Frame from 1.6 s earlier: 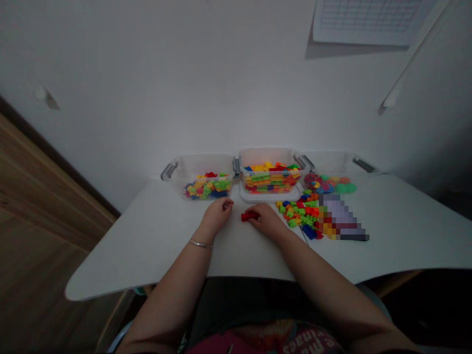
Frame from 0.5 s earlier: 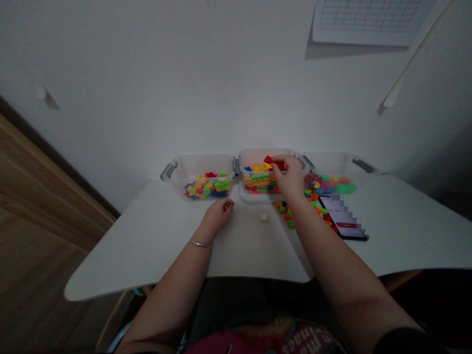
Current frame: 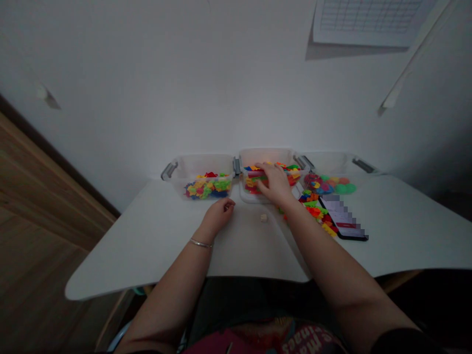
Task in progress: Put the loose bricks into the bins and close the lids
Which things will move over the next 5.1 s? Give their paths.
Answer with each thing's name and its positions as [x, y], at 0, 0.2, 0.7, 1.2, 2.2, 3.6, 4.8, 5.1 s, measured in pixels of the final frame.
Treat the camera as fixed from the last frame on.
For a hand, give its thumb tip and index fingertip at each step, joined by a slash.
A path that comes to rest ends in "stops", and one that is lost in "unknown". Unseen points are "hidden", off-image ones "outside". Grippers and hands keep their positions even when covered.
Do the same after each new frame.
small white brick: [264, 217] [264, 217] [264, 217] [261, 216] [291, 171] [283, 171] stops
left hand: [231, 207]/[234, 206] [233, 207]/[236, 205] [234, 207]/[237, 206] [235, 208]/[238, 207] [233, 209]/[236, 208] [234, 209]/[237, 208] [257, 212]/[258, 202] [256, 211]/[257, 203]
right hand: [258, 181]/[254, 166] [264, 188]/[262, 170] [260, 216]/[259, 207] [260, 220]/[254, 215] [287, 164]/[283, 162] [260, 215]/[258, 200] [261, 210]/[259, 203] [260, 209]/[259, 204]

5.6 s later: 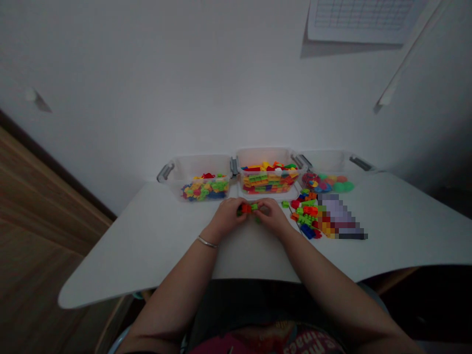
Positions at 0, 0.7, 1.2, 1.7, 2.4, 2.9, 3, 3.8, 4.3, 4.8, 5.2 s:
small orange brick: [246, 208] [240, 208] [241, 207] [245, 206] [249, 205] [246, 225] [246, 225] [246, 227] [238, 222] [241, 219] [274, 179]
left hand: [245, 214]/[248, 208] [242, 211]/[244, 206] [244, 212]/[246, 205] [247, 205]/[242, 197] [249, 210]/[248, 205] [239, 206]/[244, 203] [234, 205]/[240, 202] stops
right hand: [254, 211]/[256, 211] [284, 163]/[288, 161] [285, 173]/[286, 162] [251, 211]/[245, 200] [250, 207]/[254, 206] [263, 193]/[263, 193] [255, 206]/[254, 201] [245, 229]/[243, 226] [264, 187]/[263, 187] [242, 223]/[240, 222] [275, 183]/[267, 175]

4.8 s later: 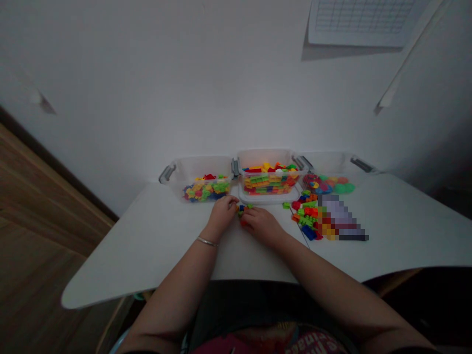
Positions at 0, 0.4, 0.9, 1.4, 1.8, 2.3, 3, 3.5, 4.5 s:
small orange brick: [243, 220] [275, 181] hidden hidden hidden hidden hidden hidden hidden
small green brick: [260, 221] [260, 221] [260, 221] [260, 221] [260, 221] [260, 221] [260, 221] [260, 221] [270, 217]
right hand: [244, 225]/[242, 224] [276, 186]/[269, 178] [286, 180]/[279, 171] [262, 208]/[258, 197] [260, 214]/[263, 205] [262, 216]/[261, 210] [271, 169]/[269, 172] [275, 184]/[273, 172] [273, 221]/[264, 215]

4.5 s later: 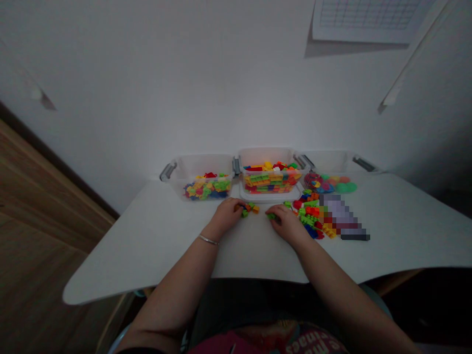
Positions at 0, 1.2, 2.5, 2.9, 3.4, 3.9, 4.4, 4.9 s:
small yellow brick: [256, 209] [256, 209] [256, 209] [255, 209] [292, 175] hidden hidden hidden
right hand: [274, 220]/[265, 214] [275, 181]/[274, 168] [257, 214]/[253, 214] [256, 214]/[253, 215] [286, 171]/[282, 167] [275, 178]/[272, 170] [261, 201]/[254, 194] [255, 211]/[251, 205]

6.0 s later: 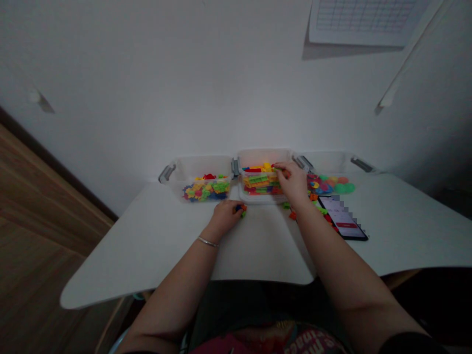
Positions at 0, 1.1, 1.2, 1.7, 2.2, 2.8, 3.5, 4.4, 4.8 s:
handful of green, red and orange bricks: hidden [292, 205] [292, 206] [291, 206] [270, 206] [252, 211] [255, 216] stops
handful of blue, white, green and red bricks: hidden hidden hidden hidden [311, 224] [311, 224] hidden [298, 215] [296, 214]
right hand: [279, 170]/[273, 168] [285, 209]/[294, 203] [286, 209]/[293, 203] [288, 208]/[291, 204] [267, 209]/[267, 204] [247, 217]/[244, 208] [296, 215]/[311, 203] [292, 213]/[297, 206] [291, 214]/[290, 210]

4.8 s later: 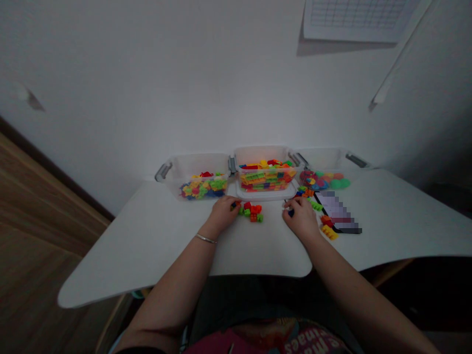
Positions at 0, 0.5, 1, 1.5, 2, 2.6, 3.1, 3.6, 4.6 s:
handful of blue, white, green and red bricks: [291, 210] [283, 209] [258, 208] [264, 215] stops
handful of yellow, red and orange bricks: [328, 228] [328, 228] [328, 228] [328, 228] [316, 220] [304, 212] [302, 214] [298, 213] [271, 214]
right hand: [286, 210]/[286, 206] [277, 209]/[274, 206] [253, 208]/[251, 205] [268, 201]/[264, 196] [301, 219]/[311, 206] [300, 216]/[308, 204] [297, 215]/[299, 205] [292, 212]/[290, 212] [291, 203]/[301, 190]

